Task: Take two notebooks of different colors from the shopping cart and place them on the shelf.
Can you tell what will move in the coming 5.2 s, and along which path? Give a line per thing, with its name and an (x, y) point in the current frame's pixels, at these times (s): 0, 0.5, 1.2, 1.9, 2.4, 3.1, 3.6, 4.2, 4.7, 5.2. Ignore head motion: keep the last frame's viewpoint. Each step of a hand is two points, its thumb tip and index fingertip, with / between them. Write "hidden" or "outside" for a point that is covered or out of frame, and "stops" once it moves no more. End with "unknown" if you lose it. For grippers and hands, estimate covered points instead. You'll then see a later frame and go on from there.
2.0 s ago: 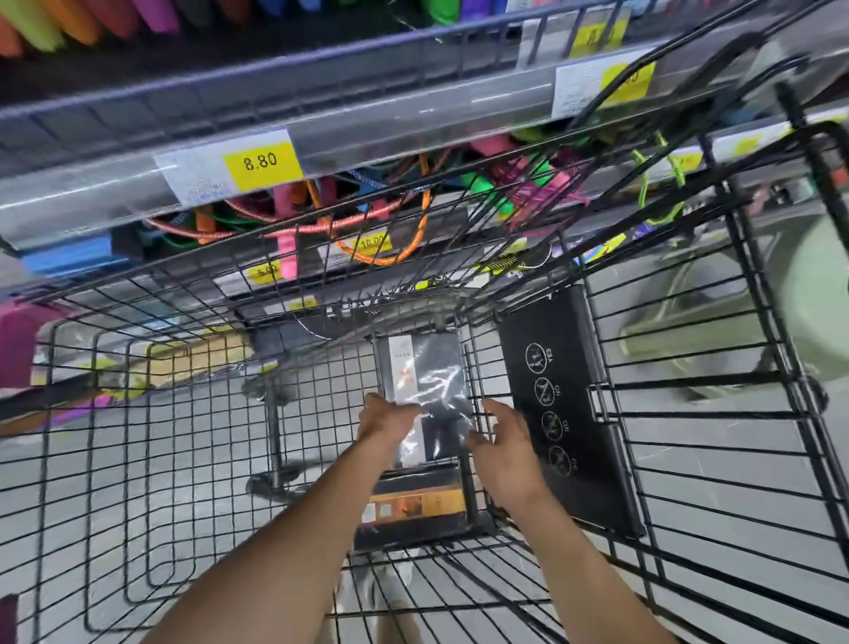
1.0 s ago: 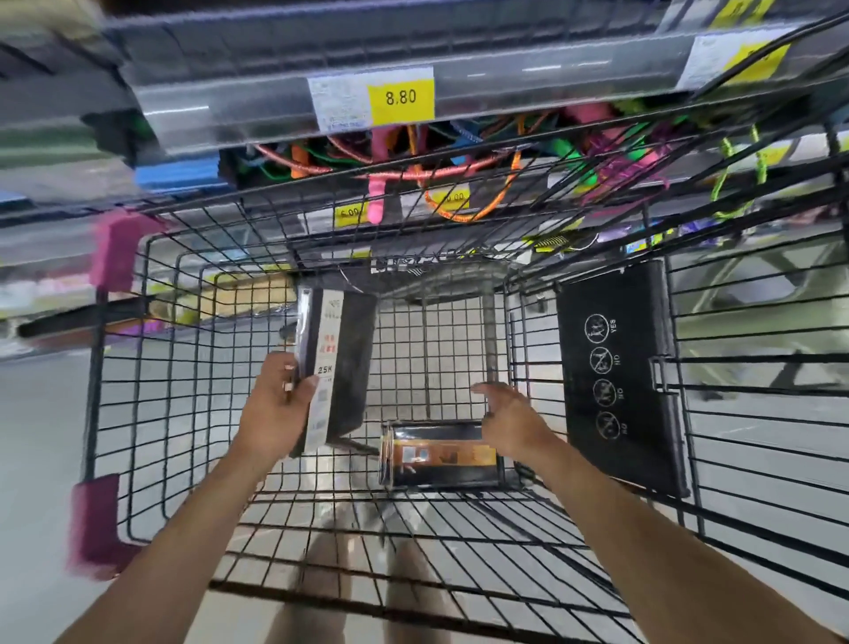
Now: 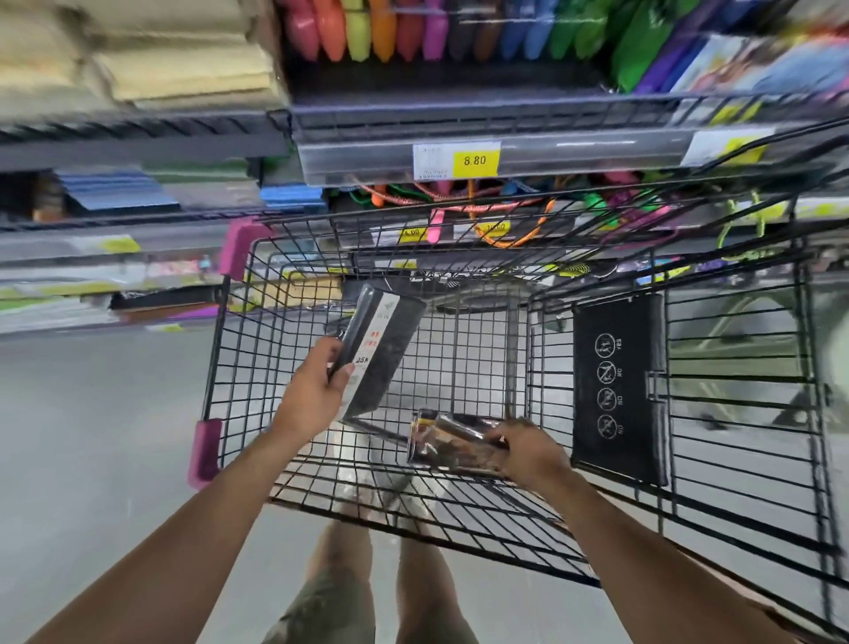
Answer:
black notebook with white band: (378, 349) (358, 317) outside hidden hidden hidden hidden hidden outside outside
dark notebook with orange-brown band: (460, 445) (517, 327) (386, 247) outside outside outside outside outside outside (30, 236)
left hand: (348, 364)/(346, 350) (306, 329)/(309, 307) outside outside outside outside outside outside outside outside
right hand: (480, 453)/(486, 440) (545, 359)/(533, 346) (407, 304)/(400, 259) outside outside outside outside outside outside (37, 270)/(25, 249)

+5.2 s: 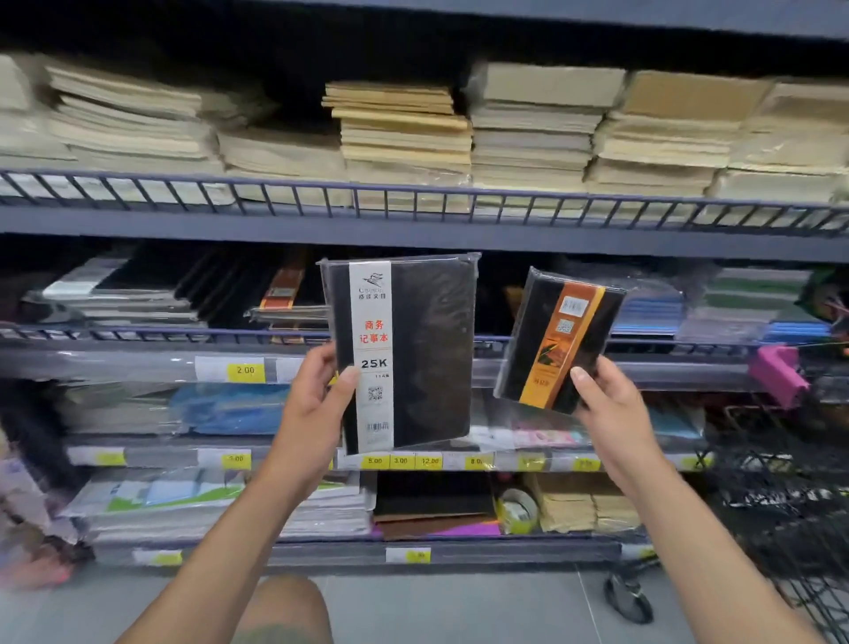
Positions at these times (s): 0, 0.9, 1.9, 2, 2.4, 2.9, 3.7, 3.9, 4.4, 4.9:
black notebook with white band: (403, 353) (452, 302) (451, 308) stops
dark notebook with orange-brown band: (558, 344) (601, 399) (595, 411) (589, 414) (575, 460) (622, 418) (574, 383) (583, 337) (533, 305) (533, 306)
left hand: (350, 369)/(358, 351) (424, 280)/(417, 295) (445, 302)/(423, 287) (483, 306)/(471, 292) (588, 434)/(596, 418) (571, 403)/(576, 398) (555, 401)/(550, 397) (482, 363)/(485, 330) (415, 379)/(424, 323) (416, 388)/(424, 325)
right hand: (576, 372)/(564, 352) (617, 424)/(605, 403) (621, 435)/(607, 414) (619, 435)/(605, 412) (609, 450)/(595, 428) (665, 418)/(691, 365) (543, 452)/(582, 368) (570, 378)/(588, 321) (519, 310)/(529, 294) (513, 322)/(528, 325)

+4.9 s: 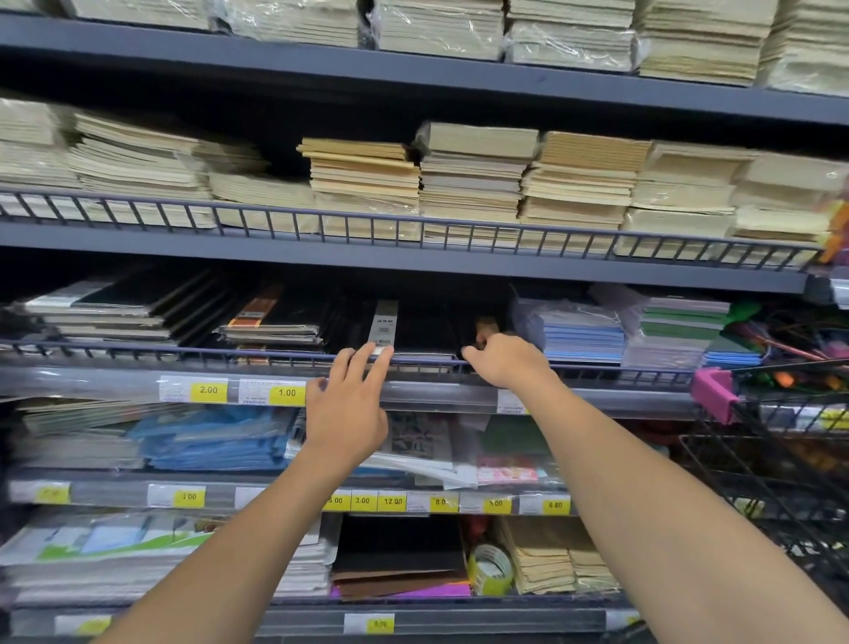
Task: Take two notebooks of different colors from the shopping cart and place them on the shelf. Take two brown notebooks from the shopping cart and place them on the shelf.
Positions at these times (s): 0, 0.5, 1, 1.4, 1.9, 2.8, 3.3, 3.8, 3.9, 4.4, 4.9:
left hand: (373, 406)/(382, 344) (378, 406)/(379, 351) (388, 401)/(381, 352) (386, 384)/(386, 343) (445, 254)/(435, 251) outside outside outside outside outside outside
right hand: (468, 346)/(486, 353) (477, 362)/(476, 357) (468, 379)/(480, 361) (471, 364)/(480, 357) (571, 226)/(585, 268) outside outside outside outside outside outside

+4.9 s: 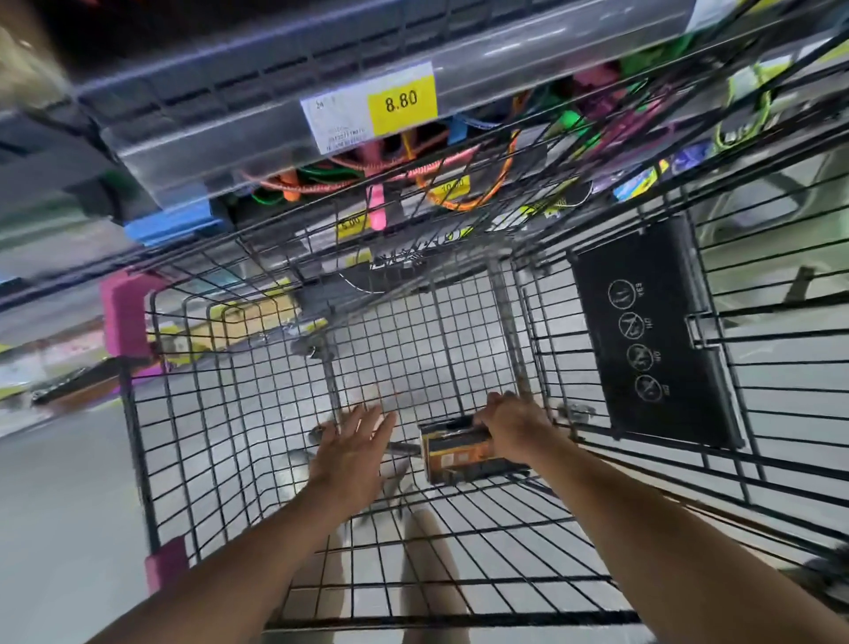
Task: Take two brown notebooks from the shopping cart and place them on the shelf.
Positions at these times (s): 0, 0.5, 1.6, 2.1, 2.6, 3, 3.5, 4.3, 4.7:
dark notebook with orange-brown band: (470, 447) (529, 341) (617, 310) (442, 308) hidden hidden hidden hidden hidden
dark notebook with orange-brown band: hidden (477, 443) (447, 361) (144, 460) hidden hidden hidden hidden hidden
left hand: (382, 472)/(390, 405) (444, 447)/(447, 407) (414, 394)/(410, 358) (107, 531)/(100, 439) unknown
right hand: (485, 446)/(477, 419) (540, 343)/(549, 339) (642, 334)/(629, 321) (478, 356)/(437, 314) unknown

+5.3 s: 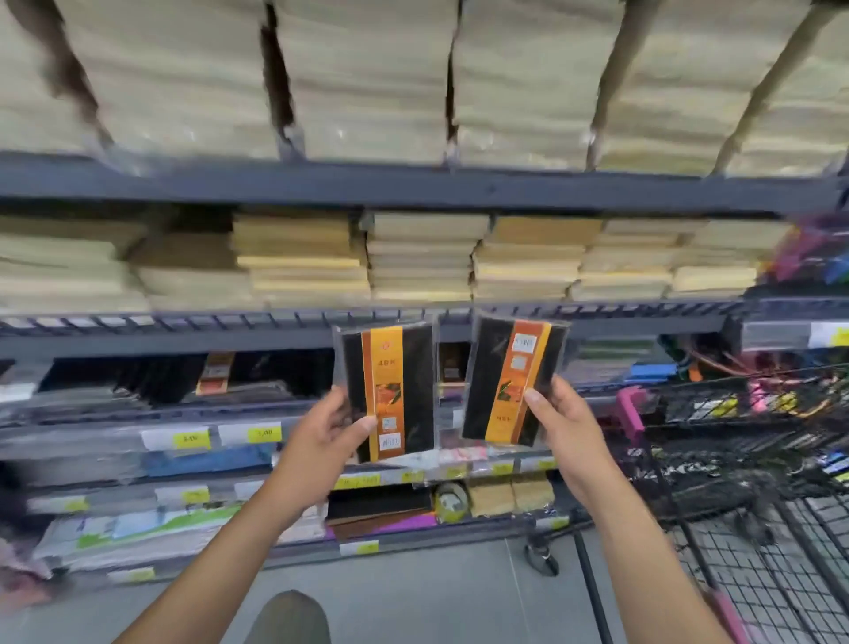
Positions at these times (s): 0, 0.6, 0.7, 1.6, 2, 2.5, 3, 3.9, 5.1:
dark notebook with orange-brown band: (513, 381) (505, 431) (508, 436) (538, 474) (533, 476) (502, 487) (471, 442) (447, 375) (440, 368)
dark notebook with orange-brown band: (387, 390) (403, 436) (406, 436) (449, 364) (456, 388) (457, 418) hidden hidden hidden
left hand: (374, 419)/(380, 393) (390, 452)/(393, 434) (391, 452)/(395, 434) (443, 341)/(434, 349) (460, 367)/(457, 359) (492, 466)/(494, 457) (442, 455)/(431, 453) (398, 411)/(411, 396) (423, 399)/(436, 370)
right hand: (527, 393)/(516, 374) (517, 438)/(509, 427) (518, 441)/(511, 428) (550, 480)/(541, 466) (544, 477)/(534, 465) (519, 467)/(516, 448) (475, 477)/(497, 438) (436, 389)/(450, 364) (470, 383)/(476, 366)

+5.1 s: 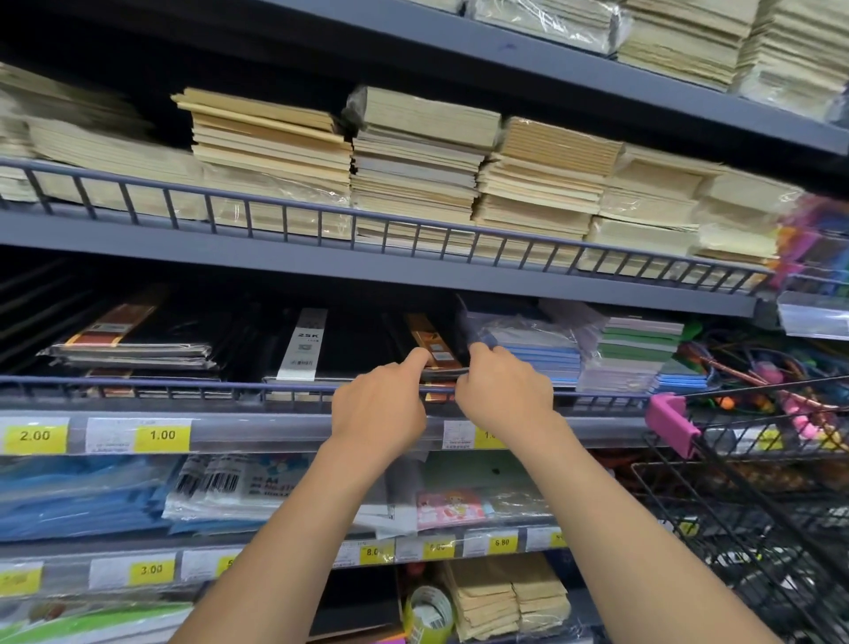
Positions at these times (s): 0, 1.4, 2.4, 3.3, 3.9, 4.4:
left hand: (406, 388)/(424, 349) (406, 363)/(401, 345) (407, 371)/(407, 353) (407, 374)/(409, 367) (391, 359)/(401, 358) (269, 412)/(278, 362)
right hand: (468, 368)/(474, 353) (473, 370)/(468, 350) (480, 374)/(473, 356) (484, 378)/(475, 358) (486, 379)/(484, 356) (358, 406)/(366, 357)

